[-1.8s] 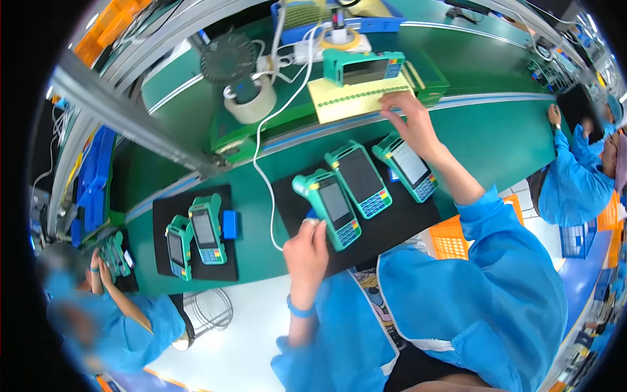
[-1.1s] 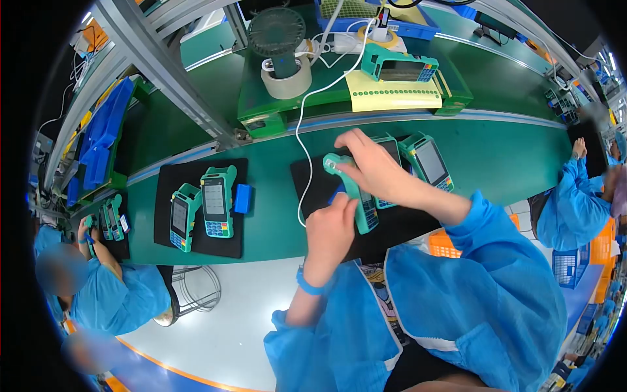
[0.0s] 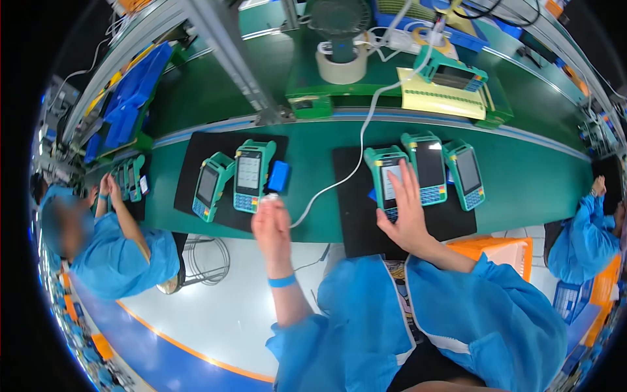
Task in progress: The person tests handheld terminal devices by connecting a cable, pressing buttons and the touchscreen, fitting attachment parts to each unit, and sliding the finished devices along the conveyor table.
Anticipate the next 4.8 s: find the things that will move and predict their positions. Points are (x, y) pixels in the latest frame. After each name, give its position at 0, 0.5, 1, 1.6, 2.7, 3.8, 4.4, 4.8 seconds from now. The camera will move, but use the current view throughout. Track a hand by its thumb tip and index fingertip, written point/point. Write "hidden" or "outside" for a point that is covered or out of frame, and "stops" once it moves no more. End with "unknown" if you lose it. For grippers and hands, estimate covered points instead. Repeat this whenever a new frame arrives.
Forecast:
white charging cable: (362, 137) (268, 97) (307, 98) (396, 115) (367, 97) (362, 92) stops
green handheld terminal: (390, 179) (395, 179) (513, 167) (591, 181) stops
green handheld terminal: (428, 168) (428, 168) (533, 165) (557, 165) (557, 165) hidden hidden hidden
green handheld terminal: (466, 174) (466, 174) (550, 175) (568, 175) (568, 175) hidden hidden hidden
green handheld terminal: (251, 175) (251, 175) (289, 179) (445, 175) (434, 183) (426, 182) (429, 183) (436, 181)
green handheld terminal: (211, 186) (211, 186) (243, 185) (408, 192) (385, 175) stops
black mat: (404, 201) (404, 198) (509, 182) (588, 189) stops
black mat: (230, 182) (230, 182) (263, 184) (385, 183) (388, 188) stops
left hand: (265, 199)/(279, 200) (169, 178)/(175, 181) (200, 163)/(205, 167) (324, 192)/(333, 196) (402, 192)/(403, 194) (415, 193)/(410, 203) (414, 197)/(409, 203) (437, 190)/(427, 196)
right hand: (381, 211)/(390, 172) (342, 215)/(341, 199) (481, 185)/(482, 178) (391, 240)/(408, 191) (425, 215)/(445, 170) (413, 219)/(438, 173) (483, 111)/(486, 105) (458, 136)/(459, 133)

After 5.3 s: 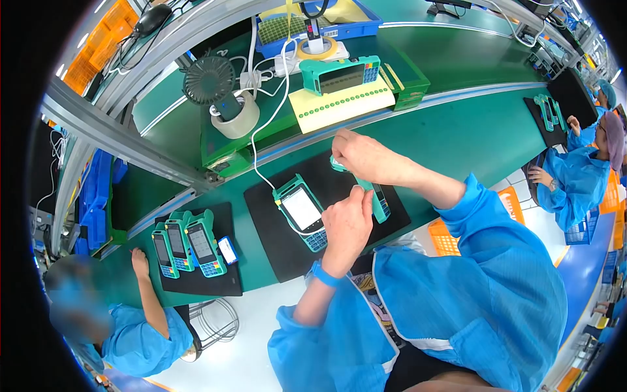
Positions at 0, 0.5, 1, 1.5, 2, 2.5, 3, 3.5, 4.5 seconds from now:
white charging cable: (254, 142) (256, 148) (266, 158) (256, 170) (257, 155) (259, 135) (260, 140) (258, 142) (275, 159)
green handheld terminal: (370, 194) (352, 189) (354, 174) (360, 182) stops
green handheld terminal: (303, 212) (303, 212) (303, 212) (310, 213) (312, 212) (315, 212) (315, 212) (324, 201) (307, 206)
left hand: (371, 194)/(361, 202) (346, 211)/(342, 222) (269, 244)/(270, 244) (296, 235)/(305, 240) (302, 231)/(307, 240) (305, 234)/(310, 239) (305, 233)/(310, 240) (325, 211)/(320, 220) (308, 230)/(308, 235)
right hand: (339, 161)/(340, 150) (354, 224)/(358, 169) (348, 203)/(349, 165) (318, 251)/(318, 195) (319, 253)/(317, 199) (345, 126)/(343, 118) (306, 122)/(305, 115) (298, 158)/(298, 154) (313, 236)/(299, 196)

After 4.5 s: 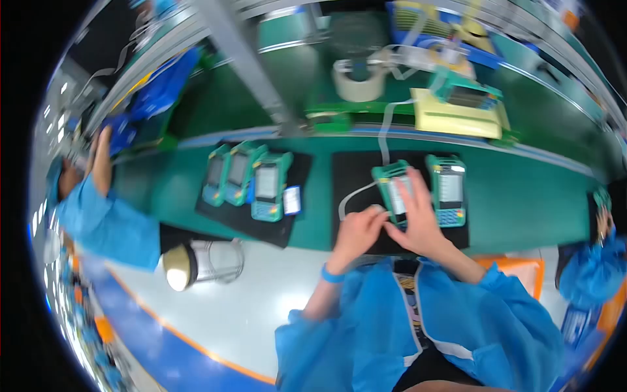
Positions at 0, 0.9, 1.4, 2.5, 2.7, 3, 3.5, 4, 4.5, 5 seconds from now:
white charging cable: (383, 137) (277, 128) (299, 106) (405, 138) (403, 134) (416, 134) (338, 115) (347, 111) stops
green handheld terminal: (449, 190) (449, 190) (501, 203) (557, 188) stops
green handheld terminal: (398, 192) (402, 195) (466, 193) (542, 186) stops
green handheld terminal: (269, 186) (269, 186) (269, 186) (421, 193) (416, 191) (426, 192) (430, 194) (430, 194) stops
black mat: (400, 202) (391, 204) (452, 194) (524, 192) stops
black mat: (255, 194) (255, 194) (269, 185) (383, 206) stops
left hand: (385, 214)/(380, 219) (182, 198)/(189, 193) (205, 174)/(204, 175) (322, 203)/(320, 205) (333, 200)/(334, 202) (323, 199)/(319, 184) (378, 204)/(374, 200) (413, 202)/(409, 211) (414, 202)/(411, 211) (417, 208)/(412, 215)
right hand: (388, 222)/(398, 180) (333, 227)/(326, 207) (407, 197)/(405, 182) (403, 228)/(426, 181) (400, 225)/(421, 178) (416, 227)/(438, 182) (411, 229)/(439, 189) (413, 229)/(440, 189) (413, 230)/(439, 189) (442, 197)/(451, 186)

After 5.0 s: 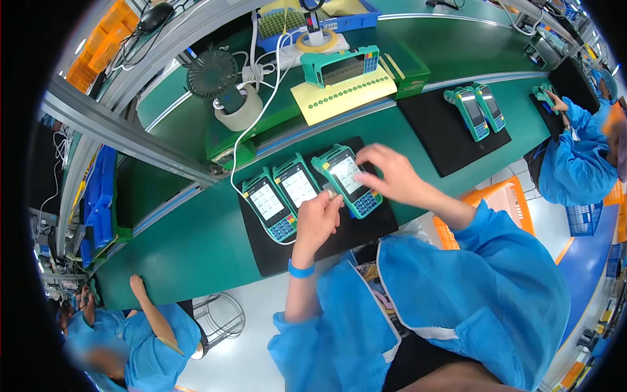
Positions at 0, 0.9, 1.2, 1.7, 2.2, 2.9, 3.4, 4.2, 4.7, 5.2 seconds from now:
white charging cable: (236, 145) (240, 146) (240, 145) (241, 146) (241, 146) (236, 167) (227, 163) (226, 151) stops
green handheld terminal: (349, 180) (355, 176) (361, 172) (355, 178) (345, 173) (351, 173) stops
green handheld terminal: (298, 186) (298, 186) (298, 186) (298, 186) (298, 186) (299, 193) (303, 201) (310, 196) (310, 196) (317, 190)
left hand: (340, 199)/(340, 207) (353, 184)/(344, 195) (369, 171)/(359, 180) (350, 187)/(343, 195) (323, 197)/(330, 208) (278, 227)/(284, 229) (292, 216)/(299, 225) (301, 213)/(304, 221) (302, 212)/(304, 220) (320, 194)/(314, 203)
right hand: (357, 178)/(362, 163) (316, 123)/(317, 118) (341, 143)/(341, 140) (340, 151)/(334, 121) (349, 202)/(350, 153) (308, 230)/(298, 182) (311, 240)/(305, 192) (322, 198)/(313, 179) (319, 105)/(317, 99) (297, 164)/(294, 158)

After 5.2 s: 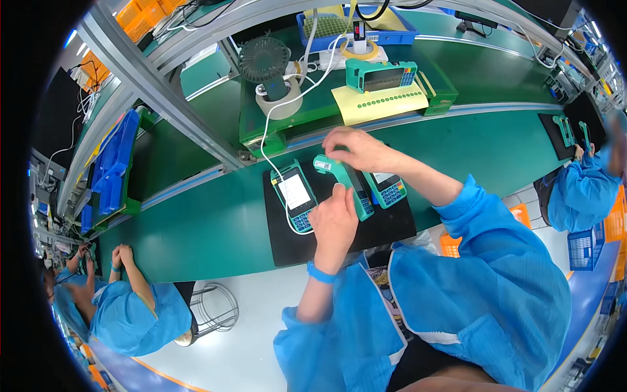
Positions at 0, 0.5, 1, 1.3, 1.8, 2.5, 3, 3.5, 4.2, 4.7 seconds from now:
white charging cable: (264, 137) (268, 134) (276, 139) (289, 146) (275, 157) (301, 126) (303, 124) (311, 128) (311, 125) (303, 119)
green handheld terminal: (347, 186) (345, 193) (333, 187) (339, 177) (348, 184) stops
green handheld terminal: (295, 196) (295, 196) (295, 196) (295, 196) (297, 195) (313, 202) (317, 204) (321, 204) (325, 200) (309, 207)
left hand: (351, 189)/(344, 197) (340, 199)/(334, 206) (325, 210)/(326, 216) (229, 239)/(233, 236) (276, 221)/(280, 224) (302, 220)/(306, 228) (303, 221)/(306, 227) (315, 213)/(310, 221) (329, 199)/(322, 207) (302, 228)/(305, 235)
right hand: (332, 159)/(330, 153) (327, 163)/(325, 140) (337, 219)/(334, 176) (340, 208)/(334, 172) (299, 231)/(304, 180) (319, 243)/(313, 197) (358, 109)/(359, 101) (334, 142)/(335, 137) (296, 179)/(295, 175) (324, 235)/(315, 211)

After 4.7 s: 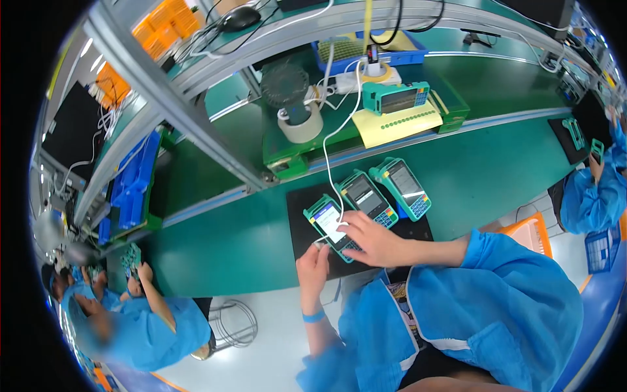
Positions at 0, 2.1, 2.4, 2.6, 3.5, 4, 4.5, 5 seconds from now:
white charging cable: (324, 142) hidden (289, 165) (296, 155) (310, 153) (307, 163) (305, 170) (305, 169)
green handheld terminal: (404, 187) hidden (547, 131) (545, 129) hidden hidden hidden hidden
green handheld terminal: (367, 198) hidden (538, 137) (535, 135) hidden hidden hidden hidden
green handheld terminal: (333, 226) hidden (527, 146) (524, 142) hidden hidden hidden hidden
black mat: (358, 224) hidden (528, 152) (521, 148) (521, 148) (521, 148) hidden hidden

